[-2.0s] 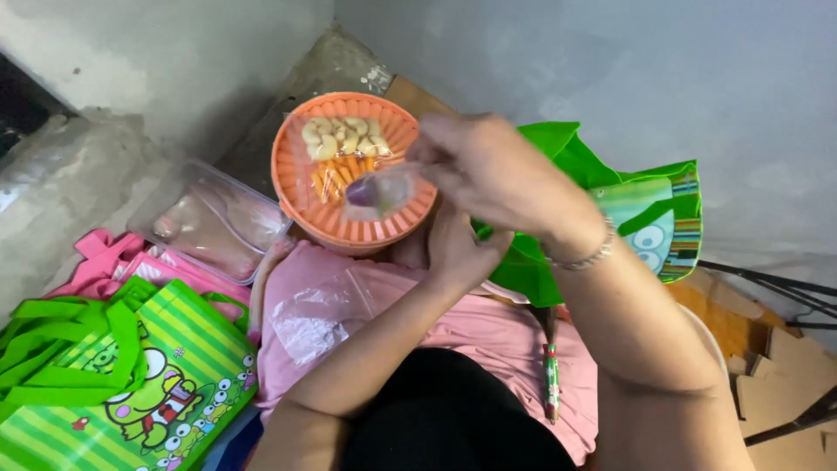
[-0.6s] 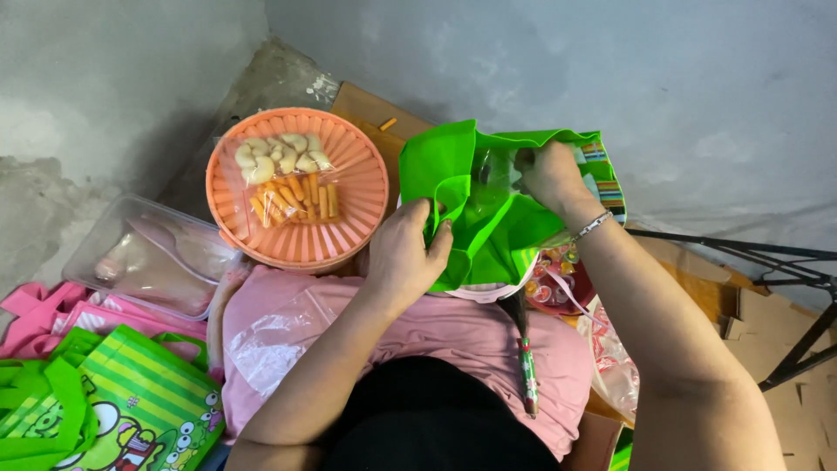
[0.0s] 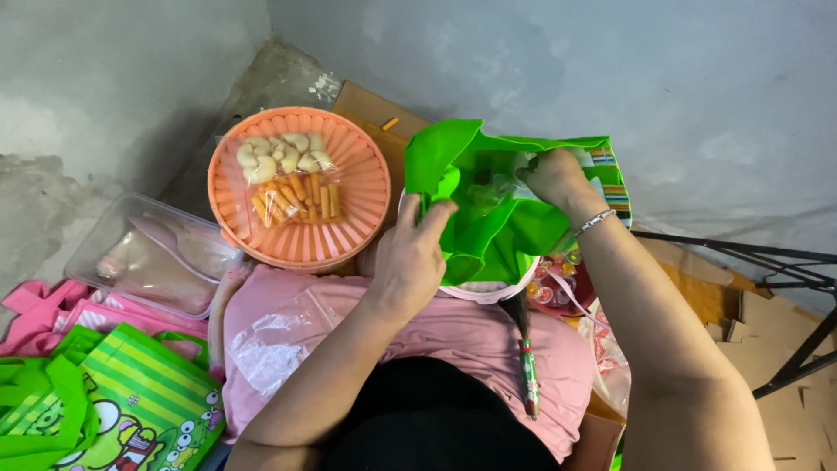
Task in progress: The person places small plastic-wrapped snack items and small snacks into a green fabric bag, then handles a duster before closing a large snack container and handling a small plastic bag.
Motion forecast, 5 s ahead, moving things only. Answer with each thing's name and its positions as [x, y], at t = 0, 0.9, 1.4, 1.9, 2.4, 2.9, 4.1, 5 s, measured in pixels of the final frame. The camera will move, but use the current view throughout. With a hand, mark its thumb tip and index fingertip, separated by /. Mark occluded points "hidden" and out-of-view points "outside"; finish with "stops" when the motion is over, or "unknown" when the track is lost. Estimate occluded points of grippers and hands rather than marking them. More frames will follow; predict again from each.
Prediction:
green frog-print fabric bag: [507, 199] [520, 183] [526, 184] [534, 184] [498, 216] [514, 200] [506, 190] [515, 203]
packet of orange snack sticks: [296, 200] [296, 200] [285, 193] [312, 141] [547, 136] [511, 217] hidden [461, 206]
packet of pale crescent snacks: [282, 156] [282, 156] [282, 156] [282, 156] [282, 156] [282, 156] [282, 156] [253, 141]
left hand: [433, 237]/[453, 209] [471, 251]/[452, 217] [459, 238]/[442, 214] [500, 258]/[447, 176] [501, 270]/[452, 191] [487, 263]/[456, 185] [473, 256]/[456, 217] [457, 258]/[442, 210]
right hand: [521, 178]/[534, 168] [318, 248]/[309, 206] [333, 198]/[307, 176] [347, 191]/[323, 163] [543, 165]/[535, 141] [519, 241]/[515, 225] [354, 183]/[355, 170] [300, 186]/[270, 111]

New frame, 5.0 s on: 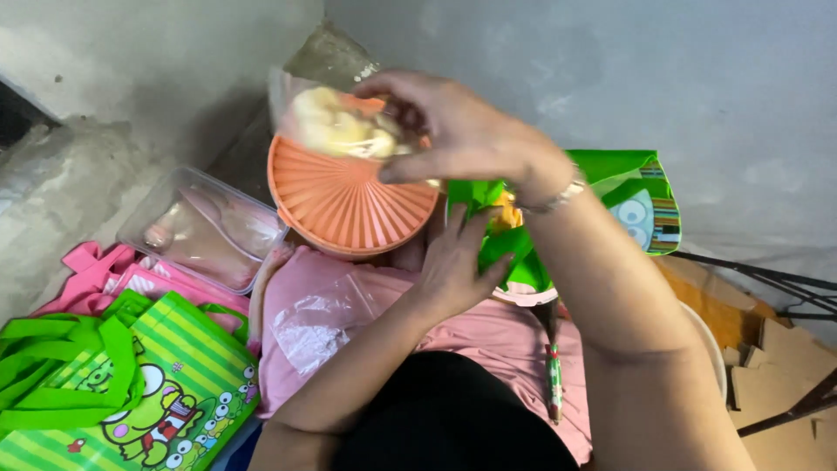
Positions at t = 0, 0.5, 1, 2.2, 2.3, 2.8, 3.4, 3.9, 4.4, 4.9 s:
green frog-print fabric bag: [575, 209] [559, 216] [570, 223] [568, 229] [571, 228] [567, 220] [558, 221] [545, 218] [546, 220] [554, 227]
packet of pale crescent snacks: [340, 126] [569, 253] [551, 243] [537, 252] [510, 259] [533, 233] [551, 230] [562, 233] stops
left hand: [509, 259]/[500, 210] [494, 261]/[491, 187] [498, 276]/[502, 176] [504, 282]/[514, 178] [498, 279]/[504, 175] [505, 277]/[508, 176] [489, 258]/[482, 171] [477, 251]/[464, 173] [484, 257]/[476, 180] [495, 257]/[475, 185]
right hand: [378, 174]/[355, 97] [580, 290]/[561, 251] [578, 243]/[563, 228] [566, 243]/[560, 241] [533, 263]/[528, 252] [554, 249]/[549, 229] [547, 274]/[547, 241] [675, 337]/[680, 317] [674, 373]/[712, 371] [673, 378]/[698, 376]

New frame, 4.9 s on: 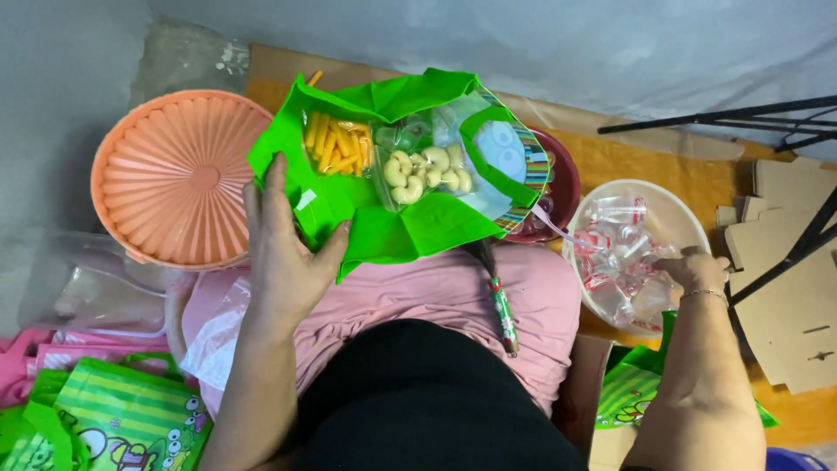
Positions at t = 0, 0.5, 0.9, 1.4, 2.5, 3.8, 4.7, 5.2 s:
green frog-print fabric bag: [399, 167] [399, 167] [399, 164] [387, 167] [384, 164] [388, 162] [381, 137] [379, 138]
small clear drink bottle: [658, 266] [676, 253] [695, 240] [456, 171] [361, 183] stops
left hand: [346, 224]/[279, 156] [346, 225]/[278, 158] [346, 229]/[276, 152] [348, 238]/[281, 153] [312, 200]/[230, 153] [112, 260]/[116, 211] [357, 155]/[320, 178] [339, 155]/[318, 142]
right hand: [655, 263]/[685, 251] [663, 261]/[689, 268] [707, 222]/[717, 231] [479, 190]/[476, 137] [454, 158]/[485, 71] [542, 142]/[539, 148] [478, 128]/[478, 135] [443, 164]/[462, 131]

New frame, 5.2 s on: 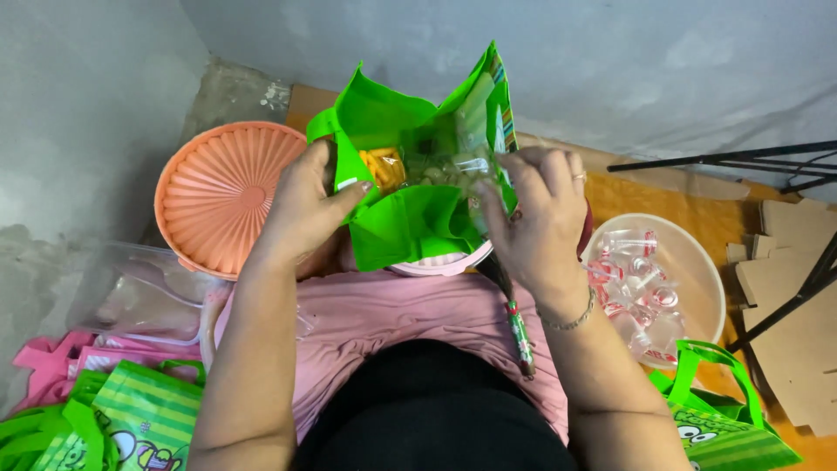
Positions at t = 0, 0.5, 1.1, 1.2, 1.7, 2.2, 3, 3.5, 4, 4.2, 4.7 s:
green frog-print fabric bag: [418, 164] [423, 158] [424, 144] [430, 142] [444, 166] [436, 163] [405, 164] [406, 171] stops
left hand: [381, 178]/[363, 167] [343, 181]/[321, 150] [413, 215]/[402, 170] [401, 220]/[401, 166] [401, 209]/[395, 191] [372, 178]/[339, 139] [423, 161]/[423, 158] [437, 182]/[422, 163] [432, 186]/[425, 168] stops
right hand: [474, 187]/[492, 159] [456, 219]/[451, 219] [421, 183]/[415, 182] [419, 186]/[417, 183] [534, 162]/[538, 166] [516, 144]/[513, 143] [448, 162]/[440, 158] [444, 172]/[438, 168] [439, 181]/[432, 174] [441, 179]/[433, 172] [459, 175]/[451, 175]

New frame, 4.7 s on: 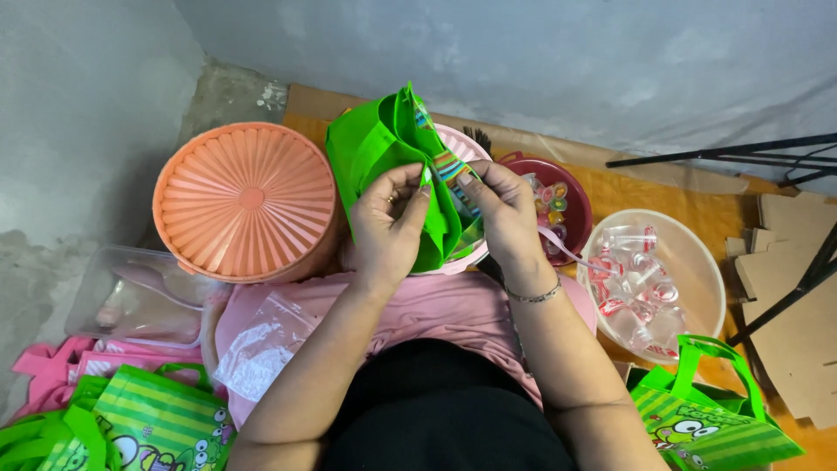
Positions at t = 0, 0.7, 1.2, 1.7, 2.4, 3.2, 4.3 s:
left hand: [427, 190]/[423, 170] [430, 190]/[423, 168] [425, 189]/[421, 166] [431, 184]/[425, 173] [426, 180]/[421, 180] [445, 194]/[444, 180] [448, 192]/[449, 178]
right hand: [458, 175]/[449, 175] [464, 170]/[462, 172] [462, 166]/[461, 167] [447, 183]/[446, 181] [473, 186]/[478, 174] [467, 193]/[465, 199] [458, 193]/[457, 198]

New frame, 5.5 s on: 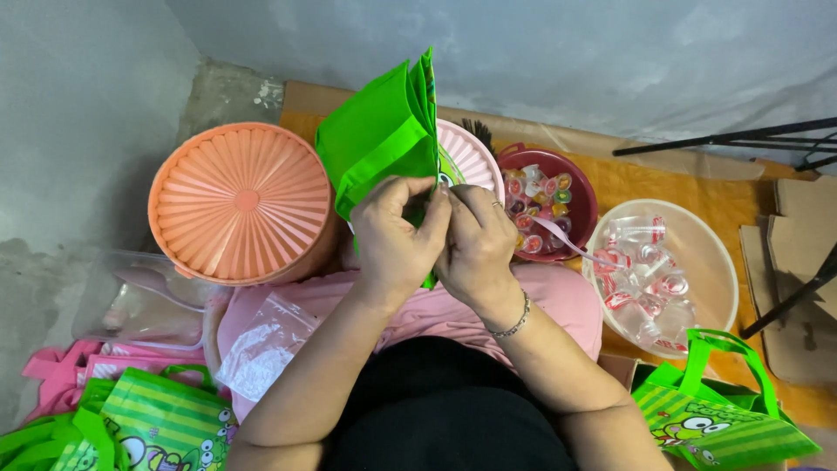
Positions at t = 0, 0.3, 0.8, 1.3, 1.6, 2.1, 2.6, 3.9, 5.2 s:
green frog-print fabric bag: [390, 154] [388, 160] [413, 158] [454, 202] [460, 202] [443, 193] [458, 189] [466, 204] [433, 210]
left hand: [440, 186]/[437, 186] [435, 174]/[414, 181] [437, 126]/[409, 112] [452, 165]/[460, 157] [458, 190]/[455, 162] [396, 249]/[385, 244] [385, 210]/[389, 193] [411, 210]/[408, 202] [401, 248]/[397, 243]
right hand: [437, 206]/[437, 193] [420, 228]/[419, 198] [521, 194]/[514, 186] [511, 186]/[579, 91] [503, 145]/[508, 138] [520, 134]/[527, 128] [534, 159]/[549, 140] [425, 157]/[410, 152] [480, 202]/[490, 178]

